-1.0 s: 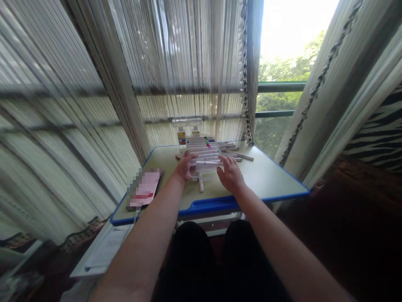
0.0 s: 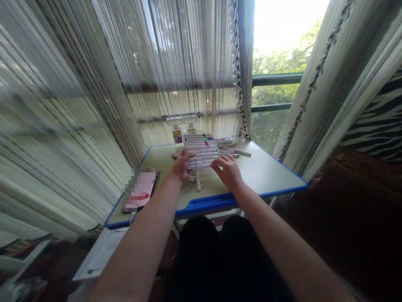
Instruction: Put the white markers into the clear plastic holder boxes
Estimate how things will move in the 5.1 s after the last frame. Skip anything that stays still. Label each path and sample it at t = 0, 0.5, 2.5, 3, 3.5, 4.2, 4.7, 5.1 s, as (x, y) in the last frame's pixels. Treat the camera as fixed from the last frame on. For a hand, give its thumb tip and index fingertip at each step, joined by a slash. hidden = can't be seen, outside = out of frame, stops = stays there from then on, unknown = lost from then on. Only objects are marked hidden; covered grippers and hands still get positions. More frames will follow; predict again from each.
flat clear plastic marker case: (200, 154) (201, 153) (194, 152) (200, 156) (203, 156) (205, 156) (211, 155) (212, 156)
white marker: (198, 180) (198, 180) (224, 169) (226, 161) (203, 168) hidden hidden hidden
left hand: (197, 154)/(195, 147) (196, 153)/(194, 147) (186, 149)/(189, 147) (193, 151)/(194, 148) (196, 151)/(197, 147) (198, 151)/(199, 144) (206, 170)/(210, 148) (208, 172)/(211, 150)
right hand: (211, 164)/(211, 166) (212, 163)/(211, 164) (229, 170)/(225, 170) (229, 168)/(227, 166) (210, 169)/(210, 170) (217, 165)/(218, 159) (225, 166)/(226, 161) (225, 167)/(226, 161)

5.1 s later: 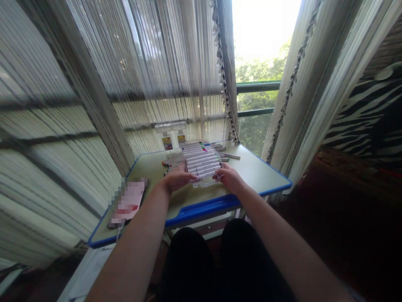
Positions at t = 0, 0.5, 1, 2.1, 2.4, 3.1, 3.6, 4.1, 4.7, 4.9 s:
flat clear plastic marker case: (202, 163) (204, 164) (207, 166) (205, 178) (206, 176) (207, 177) (208, 177) (213, 177) (218, 183) (218, 183)
left hand: (199, 179)/(201, 157) (201, 178)/(202, 159) (190, 163)/(200, 161) (180, 157)/(184, 160) (182, 156)/(186, 159) (197, 168)/(192, 156) (197, 169)/(190, 157) (203, 175)/(202, 162) (209, 188)/(219, 175) (211, 192)/(223, 181)
right hand: (215, 172)/(215, 167) (217, 171)/(217, 165) (222, 160)/(223, 163) (220, 165)/(222, 173) (222, 169)/(221, 173) (223, 173)/(224, 176) (223, 171)/(223, 175) (223, 169)/(223, 174) (233, 159)/(226, 159) (225, 168)/(221, 167)

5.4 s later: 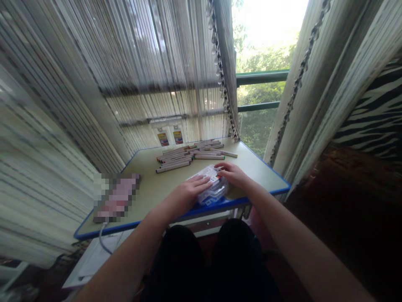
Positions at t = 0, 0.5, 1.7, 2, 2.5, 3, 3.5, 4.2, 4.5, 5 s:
flat clear plastic marker case: (210, 185) (210, 184) (203, 180) (203, 180) (202, 181) (201, 181) (203, 176) (194, 158) (194, 163) (195, 166)
left hand: (198, 195)/(214, 184) (206, 201)/(213, 188) (197, 192)/(199, 181) (195, 193)/(198, 181) (196, 192)/(197, 181) (196, 192)/(197, 181) (197, 187)/(195, 175) (180, 147)/(183, 146) (182, 153)/(185, 153) (183, 156)/(184, 155)
right hand: (218, 174)/(213, 170) (219, 175)/(213, 170) (219, 185)/(211, 174) (217, 183)/(213, 178) (217, 182)/(214, 180) (216, 180)/(212, 179) (219, 183)/(212, 167) (201, 147)/(205, 144) (203, 154)/(204, 153) (202, 163)/(203, 157)

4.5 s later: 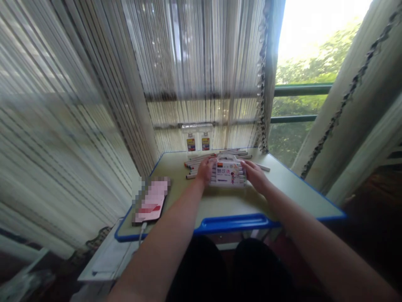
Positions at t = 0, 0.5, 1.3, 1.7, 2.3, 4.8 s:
flat clear plastic marker case: (227, 171) (228, 174) (218, 167) (171, 156) (170, 160) (167, 165)
tall clear plastic holder box: (205, 138) (205, 138) (205, 138) (205, 138) (205, 138) (220, 126)
left hand: (216, 159)/(218, 159) (215, 162)/(216, 161) (203, 157)/(203, 158) (163, 152)/(167, 155) (163, 156)/(166, 160) (223, 121)/(216, 107)
right hand: (239, 163)/(237, 162) (237, 172)/(236, 165) (227, 164)/(228, 158) (181, 160)/(181, 156) (180, 171)/(180, 156) (216, 138)/(222, 125)

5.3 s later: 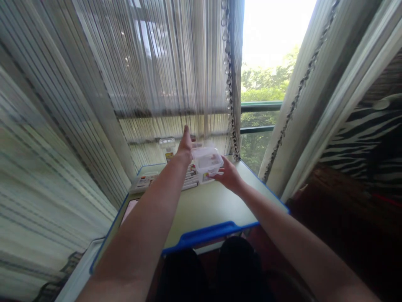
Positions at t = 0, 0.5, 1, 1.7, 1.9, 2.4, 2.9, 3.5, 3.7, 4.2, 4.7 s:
tall clear plastic holder box: (207, 161) (204, 162) (199, 168) (186, 165) (190, 167) (194, 168) (196, 168) (196, 169) (196, 168) (195, 169) (193, 169)
white marker with green tip: hidden hidden hidden (212, 172) (219, 171) (203, 177) (199, 174) (199, 173) (200, 173) (199, 172) (197, 172)
left hand: (185, 123)/(199, 134) (207, 171)/(194, 155) (203, 178)/(185, 162) (186, 173)/(181, 163) (187, 174)/(185, 163) (191, 175)/(188, 162) (192, 176)/(189, 163) (195, 176)/(189, 164) (196, 176)/(191, 165) (192, 178)/(190, 166) (190, 178)/(189, 168)
right hand: (208, 176)/(210, 156) (205, 171)/(206, 157) (215, 181)/(211, 179) (213, 175)/(213, 173) (217, 174)/(219, 170) (204, 181)/(201, 177) (204, 179)/(202, 177) (205, 178)/(206, 177) (205, 180)/(203, 175) (211, 174)/(210, 167) (216, 178)/(213, 175)

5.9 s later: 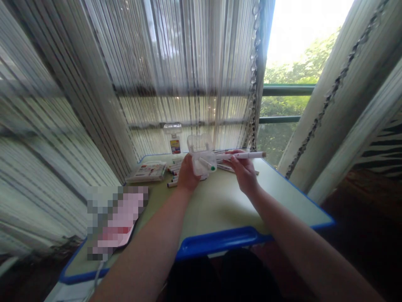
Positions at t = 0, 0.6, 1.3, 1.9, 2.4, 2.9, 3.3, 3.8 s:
white marker with brown tip: (242, 156) (217, 172) (213, 174) (213, 173) (215, 171) (209, 167) (205, 165) (202, 164)
white marker: hidden hidden hidden hidden hidden hidden (226, 171) (235, 148)
left hand: (199, 170)/(198, 157) (204, 169)/(201, 158) (204, 167)/(200, 156) (205, 168)/(200, 155) (208, 168)/(203, 154) (206, 169)/(202, 157) (203, 167)/(198, 156) (204, 166)/(197, 157)
right hand: (232, 156)/(231, 155) (212, 174)/(213, 167) (211, 178)/(208, 170) (213, 176)/(208, 173) (214, 173)/(212, 172) (225, 164)/(223, 158) (228, 172)/(227, 172) (232, 159)/(231, 154)

